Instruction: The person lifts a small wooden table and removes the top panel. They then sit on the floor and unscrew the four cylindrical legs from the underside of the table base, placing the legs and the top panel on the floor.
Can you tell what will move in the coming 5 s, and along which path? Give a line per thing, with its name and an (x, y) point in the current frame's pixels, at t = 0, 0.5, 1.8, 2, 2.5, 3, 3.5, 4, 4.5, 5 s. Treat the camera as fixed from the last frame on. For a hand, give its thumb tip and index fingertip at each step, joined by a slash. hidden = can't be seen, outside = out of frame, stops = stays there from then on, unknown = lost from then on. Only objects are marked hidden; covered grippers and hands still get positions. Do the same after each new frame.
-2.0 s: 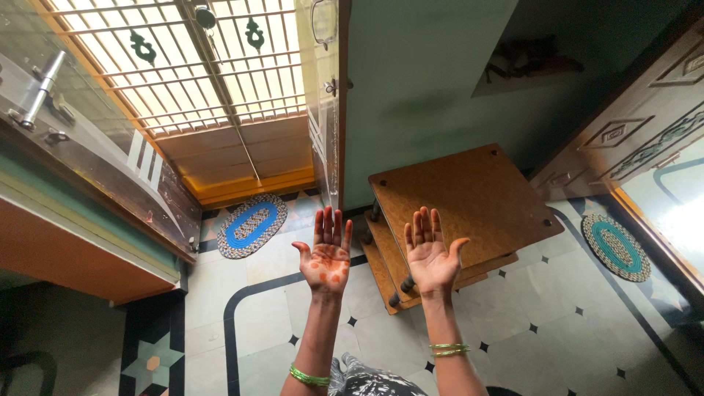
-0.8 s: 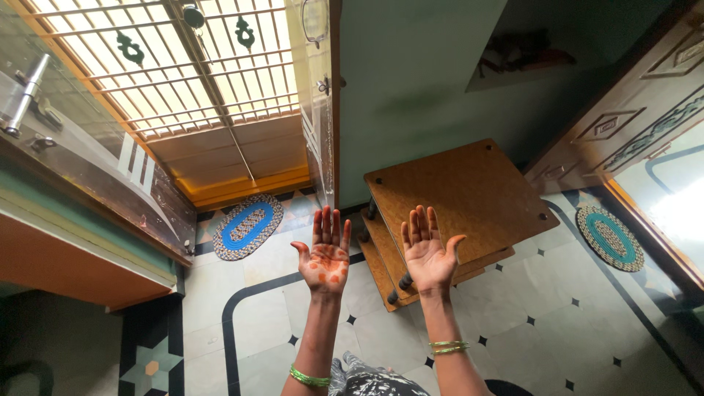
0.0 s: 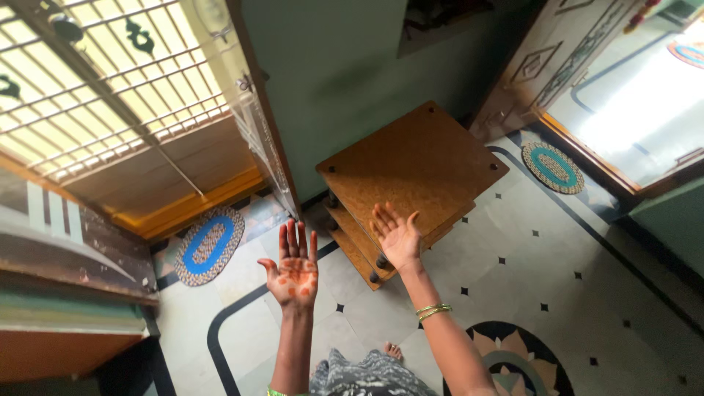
small wooden tiered table: (409, 176) (409, 176) (397, 210) (395, 211) (395, 220) (383, 235) (339, 262) (276, 287) (247, 292) (244, 287)
left hand: (253, 259)/(283, 227) (256, 252)/(287, 224) (323, 248)/(327, 246) (324, 252)/(314, 252) (324, 263)/(312, 265) (311, 286)/(301, 287) (270, 321)/(257, 324) (205, 358)/(187, 364) (208, 378)/(166, 374) (262, 358)/(229, 334)
right hand: (417, 211)/(387, 205) (404, 224)/(400, 233) (358, 279)/(357, 277) (379, 280)/(374, 288) (476, 235)/(517, 221) (479, 231)/(496, 225) (431, 249)/(433, 244) (376, 265)/(390, 252) (342, 271)/(349, 260) (334, 286)/(335, 247)

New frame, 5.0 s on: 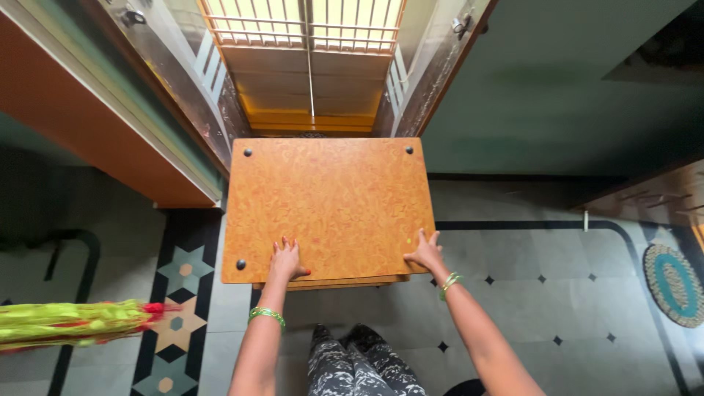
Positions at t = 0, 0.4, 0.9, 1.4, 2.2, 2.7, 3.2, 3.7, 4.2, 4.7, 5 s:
small wooden tiered table: (329, 207) (328, 203) (345, 201) stops
black round-headed bolt: (248, 153) (248, 153) (248, 153) (248, 153) (252, 144) (257, 149) (257, 148) (258, 148) (260, 148) stops
left hand: (309, 273)/(294, 238) (316, 277)/(307, 243) (272, 258)/(270, 229) (263, 226)/(256, 185) (261, 218)/(254, 174) (263, 211)/(256, 171) (261, 219)/(255, 172) (263, 214)/(257, 173) (261, 217)/(253, 169) (262, 213)/(255, 170) (266, 209)/(258, 171)
right hand: (401, 255)/(421, 223) (402, 249)/(420, 217) (343, 222)/(354, 192) (272, 176)/(279, 151) (262, 149)/(263, 147) (266, 152)/(270, 145) stops

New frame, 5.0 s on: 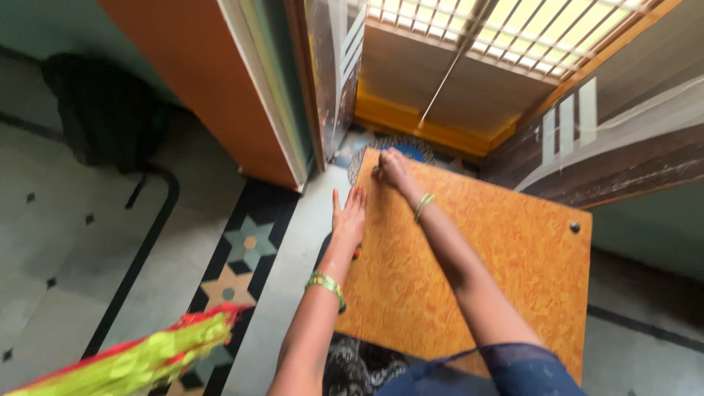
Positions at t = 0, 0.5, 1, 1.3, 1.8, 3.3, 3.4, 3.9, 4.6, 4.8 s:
left hand: (356, 236)/(362, 191) (358, 209)/(359, 199) (370, 166)/(373, 163) (373, 169)/(376, 168) (370, 168)/(369, 166) (370, 166)/(373, 162) (372, 167)/(374, 163) (372, 169)/(379, 164) (377, 163)/(372, 165) (379, 168)/(371, 164)
right hand: (373, 169)/(382, 163) (401, 198)/(414, 177) stops

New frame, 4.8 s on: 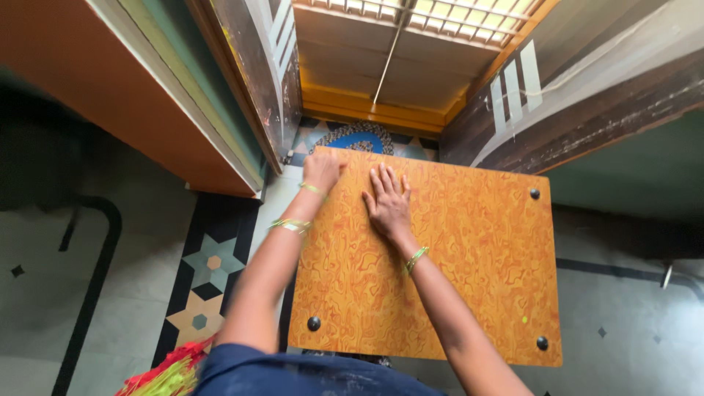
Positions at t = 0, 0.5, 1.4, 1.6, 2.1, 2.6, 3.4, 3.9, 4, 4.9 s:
left hand: (341, 163)/(332, 160) (338, 172)/(338, 168) (334, 169)/(332, 167) (333, 170)/(332, 165) (332, 172)/(326, 161) (332, 169)/(319, 159) (332, 168)/(333, 163) (339, 205)/(316, 166) (344, 227)/(317, 182) (343, 246)/(319, 191)
right hand: (364, 192)/(374, 169) (364, 193)/(374, 170) (363, 193)/(373, 170) (362, 194)/(372, 171) (360, 193)/(370, 170) (358, 192)/(369, 169) (360, 193)/(370, 169) (358, 191)/(369, 173) (346, 187)/(359, 173) (327, 175)/(325, 164)

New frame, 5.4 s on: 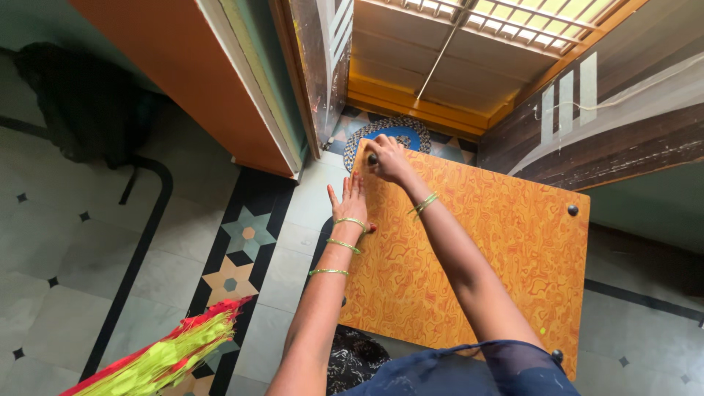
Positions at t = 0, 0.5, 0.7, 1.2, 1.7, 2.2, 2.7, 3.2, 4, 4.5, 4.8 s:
black round-headed bolt: (372, 160) (371, 158) (371, 155) (370, 156) (370, 156) (369, 157) (370, 155) (427, 218) (427, 232) (442, 246) (446, 256)
left hand: (376, 232)/(358, 177) (375, 230)/(360, 177) (374, 230)/(360, 177) (374, 231)/(360, 178) (375, 233)/(359, 180) (376, 232)/(360, 179) (377, 234)/(361, 181) (373, 227)/(365, 189) (371, 270)/(365, 226) (391, 280)/(373, 236) (398, 289)/(378, 241)
right hand: (368, 164)/(371, 154) (369, 162)/(367, 151) (368, 163)/(368, 150) (362, 166)/(363, 155) (374, 164)/(367, 158) (373, 165)/(367, 157) (373, 163)/(369, 157) (427, 219)/(427, 216) (427, 248)/(424, 222) (437, 247)/(441, 244) (448, 247)/(453, 241)

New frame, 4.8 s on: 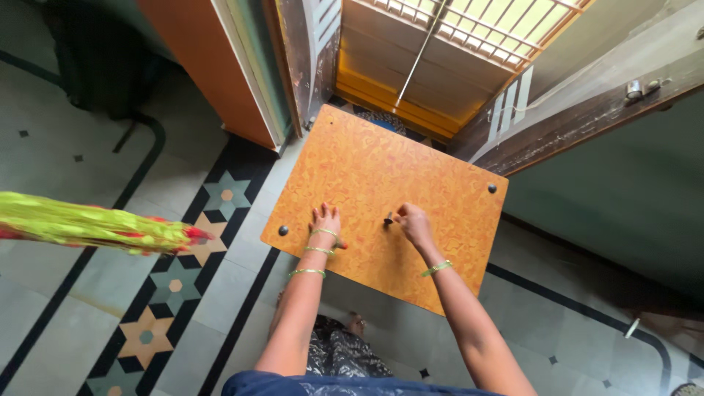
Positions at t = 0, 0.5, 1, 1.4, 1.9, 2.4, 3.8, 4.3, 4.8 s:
black round-headed bolt: (388, 221) (379, 229) (392, 199) (386, 205) (398, 218) stops
black round-headed bolt: (492, 188) (492, 188) (492, 188) (492, 188) (492, 188) (492, 188) (523, 203) (516, 202) (521, 200)
left hand: (346, 248)/(335, 205) (348, 251)/(336, 207) (350, 251)/(338, 206) (351, 251)/(341, 207) (351, 249)/(340, 204) (406, 241)/(385, 196) (422, 265)/(413, 214) stops
right hand: (393, 216)/(399, 211) (380, 232)/(380, 224) (397, 204)/(393, 202) (390, 207)/(391, 202) (411, 218)/(415, 205) (461, 227)/(464, 217) (507, 202)/(514, 197) (501, 198)/(514, 195) (506, 201)/(514, 194)

